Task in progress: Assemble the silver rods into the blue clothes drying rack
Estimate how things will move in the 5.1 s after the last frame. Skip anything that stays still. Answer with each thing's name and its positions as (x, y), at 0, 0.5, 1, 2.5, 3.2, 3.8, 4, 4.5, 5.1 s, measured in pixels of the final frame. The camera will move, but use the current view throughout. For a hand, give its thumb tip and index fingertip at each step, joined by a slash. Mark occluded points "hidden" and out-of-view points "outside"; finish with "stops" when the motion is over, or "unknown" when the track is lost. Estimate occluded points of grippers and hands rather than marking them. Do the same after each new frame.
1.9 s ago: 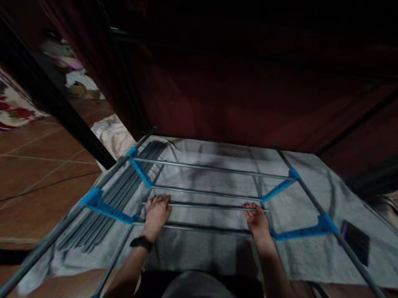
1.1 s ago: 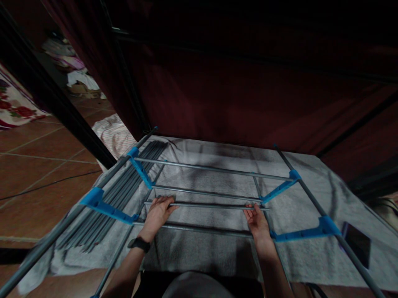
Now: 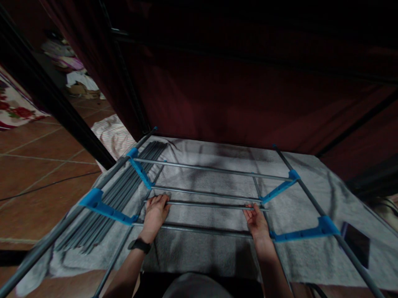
left hand: (169, 205)/(169, 203) (165, 205)/(170, 202) (165, 205)/(168, 202) (160, 206)/(162, 199) (162, 207)/(167, 201) (172, 205)/(175, 204) (172, 206)/(175, 203) (173, 205)/(175, 202) (168, 203)/(171, 201)

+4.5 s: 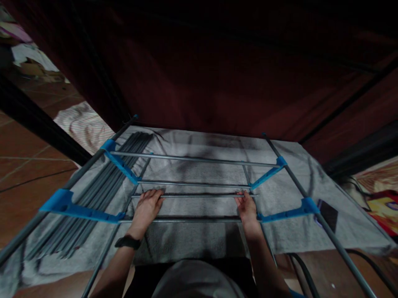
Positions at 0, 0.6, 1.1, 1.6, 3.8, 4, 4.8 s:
silver metal rod: (196, 195) (194, 195) (195, 197) (201, 198) (201, 207) (202, 206) (200, 202)
left hand: (162, 198)/(164, 195) (157, 197)/(160, 195) (151, 199)/(152, 195) (149, 199)/(153, 196) (156, 217)/(148, 215) (156, 214)/(149, 211) (151, 205)/(151, 203)
right hand: (244, 192)/(245, 194) (249, 192)/(248, 194) (250, 196)/(254, 193) (259, 200)/(264, 197) unknown

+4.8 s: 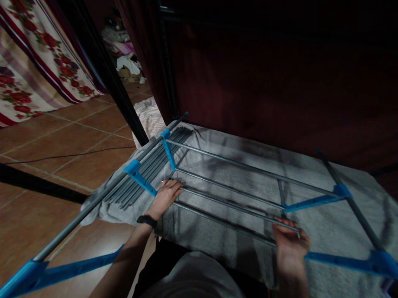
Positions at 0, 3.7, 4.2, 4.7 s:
silver metal rod: (225, 203) (244, 205) (237, 203) (230, 204)

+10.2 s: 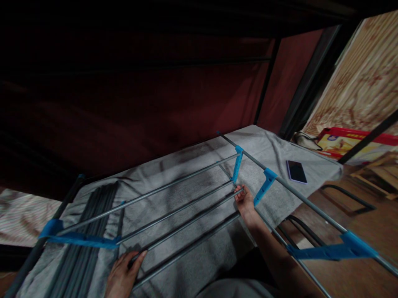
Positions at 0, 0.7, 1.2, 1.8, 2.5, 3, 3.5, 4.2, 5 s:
silver metal rod: (193, 219) (196, 221) (198, 220) (199, 222) (203, 221) (203, 219) (202, 220) (200, 220) (194, 222)
left hand: (134, 265)/(141, 256) (144, 258)/(142, 257) (148, 256)/(141, 257) (147, 258)/(143, 258) (149, 256)/(148, 257) (149, 260)/(146, 259) (149, 257)/(149, 256) (145, 258)/(142, 258) (128, 263)/(131, 258)

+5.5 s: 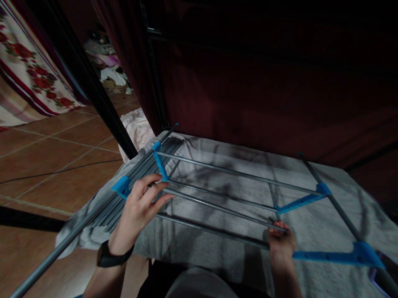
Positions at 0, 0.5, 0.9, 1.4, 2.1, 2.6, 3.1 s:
silver metal rod: (218, 207) (212, 208) (206, 211) (207, 206) (208, 208) (214, 206) (217, 207)
left hand: (170, 195)/(167, 186) (161, 191)/(156, 189) (136, 179)/(144, 194) (131, 179)/(145, 182) (131, 180)/(133, 193) (152, 178)/(155, 178) (162, 183)/(160, 182)
right hand: (283, 225)/(284, 227) (274, 220)/(275, 222) (272, 220)/(274, 220) (271, 221)/(273, 220) (273, 219)/(276, 220) (281, 224)/(283, 223) (283, 222)/(284, 227)

